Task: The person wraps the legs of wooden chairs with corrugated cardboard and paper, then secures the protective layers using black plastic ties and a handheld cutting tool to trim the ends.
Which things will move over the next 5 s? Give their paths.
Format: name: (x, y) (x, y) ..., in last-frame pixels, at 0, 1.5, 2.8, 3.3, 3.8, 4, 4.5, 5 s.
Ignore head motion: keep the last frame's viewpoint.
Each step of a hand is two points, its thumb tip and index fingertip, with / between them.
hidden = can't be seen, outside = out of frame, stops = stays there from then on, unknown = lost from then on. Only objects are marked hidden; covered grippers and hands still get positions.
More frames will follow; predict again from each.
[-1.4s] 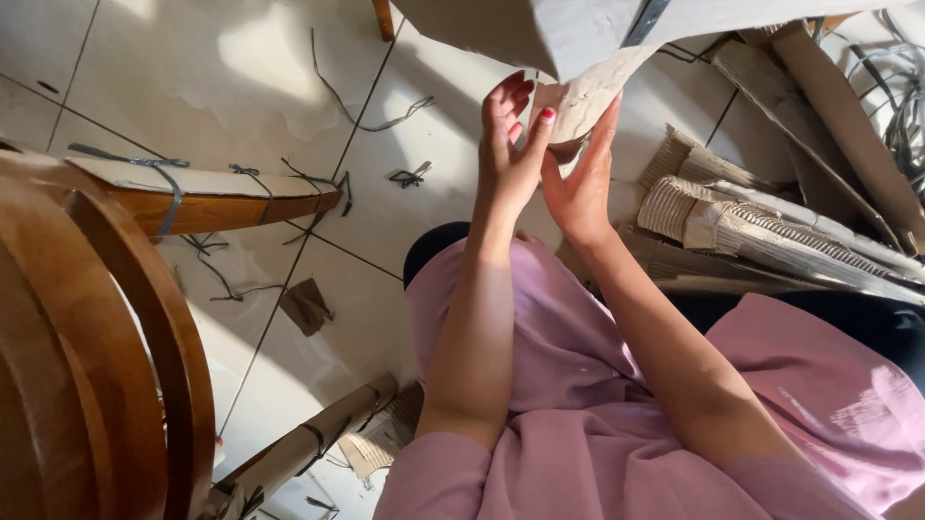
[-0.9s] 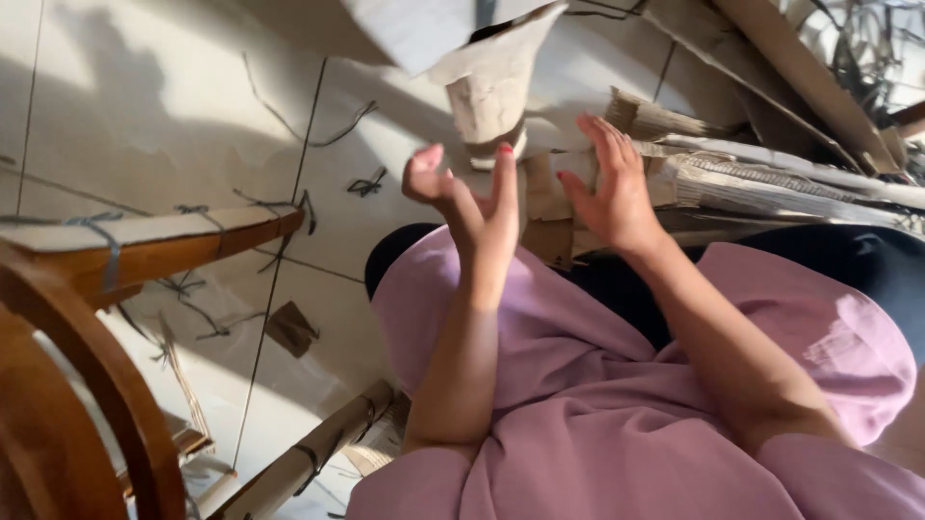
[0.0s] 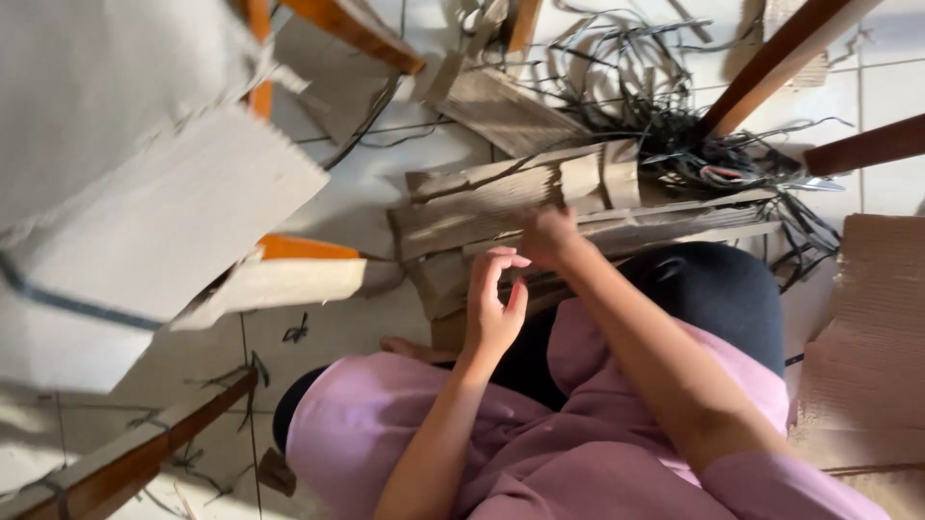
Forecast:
black plastic tie: hidden (443, 286) (351, 264) (321, 253) (309, 233) (320, 209) (304, 216) (232, 260)
left hand: (518, 276)/(521, 268) (452, 295)/(424, 258) (229, 337)/(223, 328) (218, 324)/(220, 315) (235, 281)/(250, 256) (240, 269)/(251, 240) (237, 263)/(203, 240) (264, 244)/(260, 242)
right hand: (521, 248)/(514, 226) (490, 247)/(490, 237) (458, 260)/(449, 257) (386, 246)/(379, 250) (320, 221)/(306, 219) (348, 206)/(330, 212) (350, 210)/(351, 230) (360, 200)/(345, 206)

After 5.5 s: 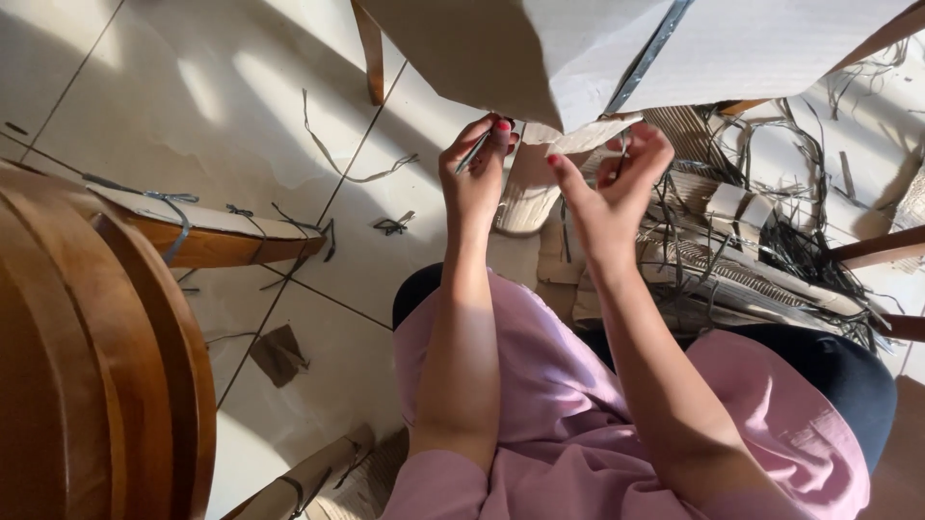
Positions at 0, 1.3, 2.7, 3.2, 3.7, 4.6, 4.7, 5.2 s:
black plastic tie: (477, 147) (563, 159) (599, 170) (579, 163) (585, 154) (584, 151) (584, 145) (574, 158)
left hand: (502, 125)/(500, 119) (586, 174)/(598, 160) (602, 166)/(599, 156) (589, 159)/(595, 156) (591, 156)/(597, 143) (584, 164)/(567, 157) (597, 162)/(589, 155) (577, 176)/(578, 179)
right hand: (554, 153)/(634, 129) (572, 162)/(645, 121) (600, 179)/(596, 176) (611, 156)/(598, 141) (612, 151)/(602, 159) (609, 147)/(599, 167) (607, 149)/(600, 166) (604, 152)/(602, 154)

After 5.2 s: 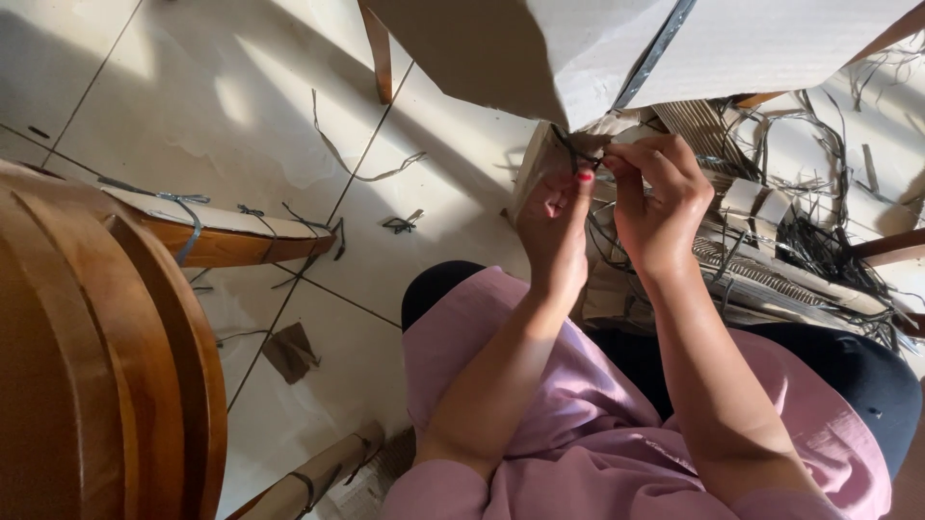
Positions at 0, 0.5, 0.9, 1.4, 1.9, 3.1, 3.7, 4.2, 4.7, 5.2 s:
black plastic tie: (581, 153) (593, 152) (592, 148) (569, 148) (597, 142) (579, 144) (566, 144) stops
left hand: (583, 172)/(585, 175) (571, 181)/(569, 187) (531, 133)/(528, 140) (526, 132)/(524, 141) (505, 123)/(502, 129) (570, 138)/(556, 132) (567, 147)/(562, 153) (547, 140)/(540, 144) (521, 143)/(515, 153) (559, 145)/(552, 132)
right hand: (611, 147)/(609, 149) (626, 141)/(632, 157) (639, 156)/(638, 170) (583, 184)/(585, 192) (617, 156)/(613, 174) (586, 185)/(592, 193) (569, 161)/(569, 149) (575, 140)/(574, 142) stops

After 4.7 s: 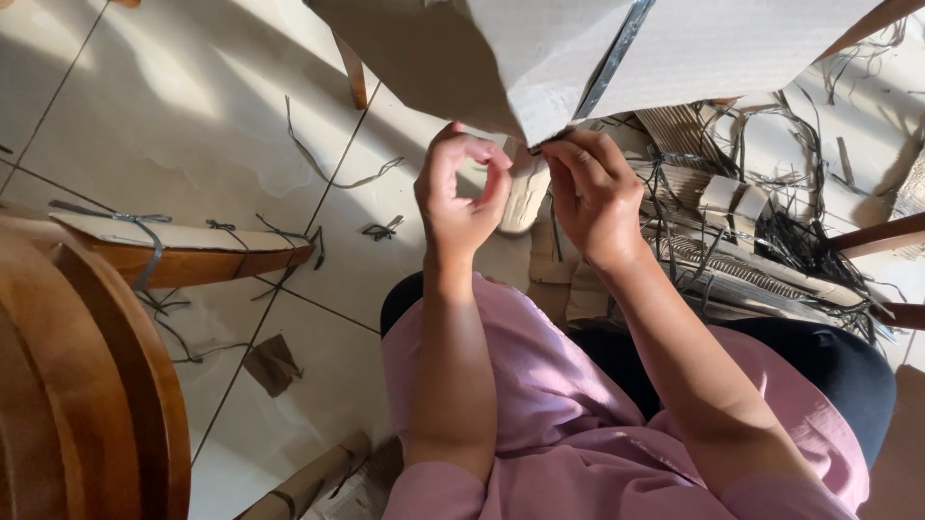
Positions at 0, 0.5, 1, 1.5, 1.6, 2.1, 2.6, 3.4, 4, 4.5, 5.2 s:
black plastic tie: (541, 146) (539, 147) (538, 147) (539, 155) (542, 158) (534, 156) (549, 158) (537, 156) (541, 149) (533, 126) (533, 126)
left hand: (494, 151)/(487, 162) (535, 150)/(526, 138) (515, 146)/(509, 160) (527, 160)/(493, 128) (535, 150)/(498, 118) (527, 163)/(484, 143) (525, 169)/(484, 163) (511, 157)/(484, 183) (488, 134)/(468, 156) (580, 276)/(574, 257) (593, 261)/(586, 240)
right hand: (554, 147)/(546, 147) (556, 147)/(546, 145) (544, 149)/(545, 147) (541, 156)/(546, 157) (542, 162)/(543, 161) (532, 159)/(539, 156) (548, 153)/(552, 151) (551, 144)/(554, 146) (574, 162)/(578, 155) (662, 317)/(662, 304) (656, 244)/(666, 241)

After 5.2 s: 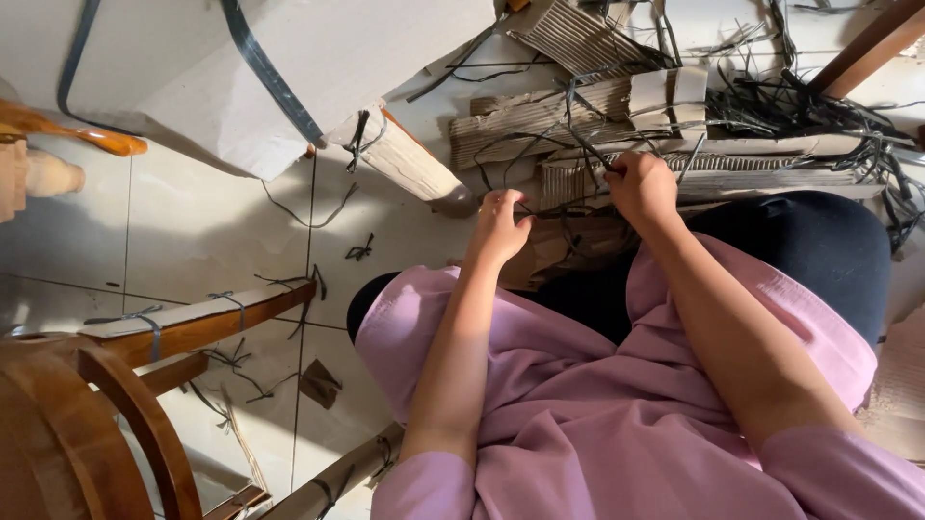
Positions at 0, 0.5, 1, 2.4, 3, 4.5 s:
black plastic tie: (596, 153) (550, 183) (497, 173) (437, 128) (429, 196) (415, 189)
left hand: (532, 220)/(522, 201) (550, 184)/(536, 160) (455, 165)/(456, 158) (392, 161)/(384, 140) (416, 223)/(408, 222) (432, 197)/(439, 196)
right hand: (606, 176)/(615, 169) (562, 192)/(564, 184) (537, 185)/(530, 183) (462, 116)/(441, 119) (457, 174)/(441, 172) (412, 207)/(418, 204)

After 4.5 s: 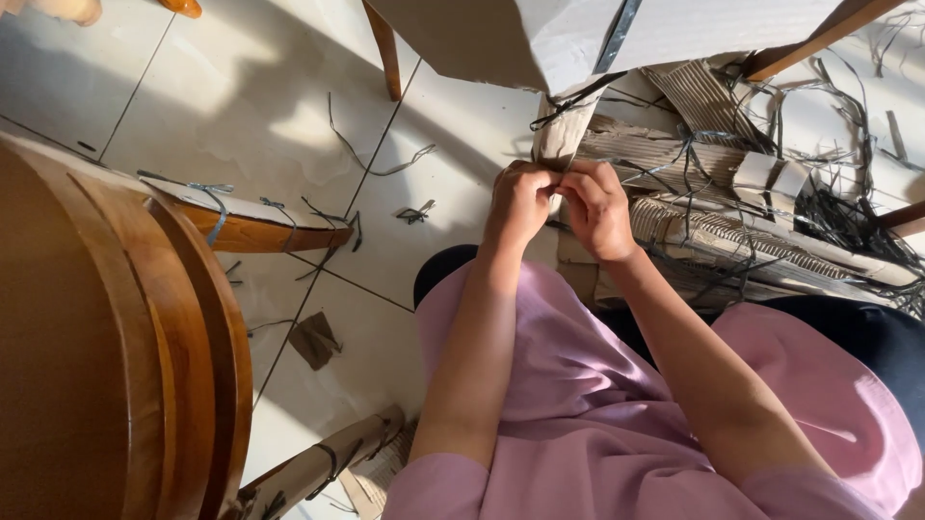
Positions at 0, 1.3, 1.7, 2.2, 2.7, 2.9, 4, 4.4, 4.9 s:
black plastic tie: (551, 168) (546, 180) (542, 184) (556, 170) (566, 169) (569, 172) (557, 169) (553, 168) (560, 167)
left hand: (552, 182)/(562, 184) (550, 197)/(548, 194) (542, 197)/(549, 198) (536, 187)/(539, 185) (554, 188)/(563, 185) (556, 183)/(568, 180) (560, 186)/(541, 175) (555, 182)/(536, 172) (561, 178)/(537, 166)
right hand: (554, 183)/(560, 183) (558, 193)/(557, 194) (557, 194)/(550, 192) (580, 161)/(576, 162) (574, 166)/(574, 165) (577, 169)/(578, 169) (565, 167)/(579, 165) (571, 176)/(561, 173) (575, 170)/(570, 166)

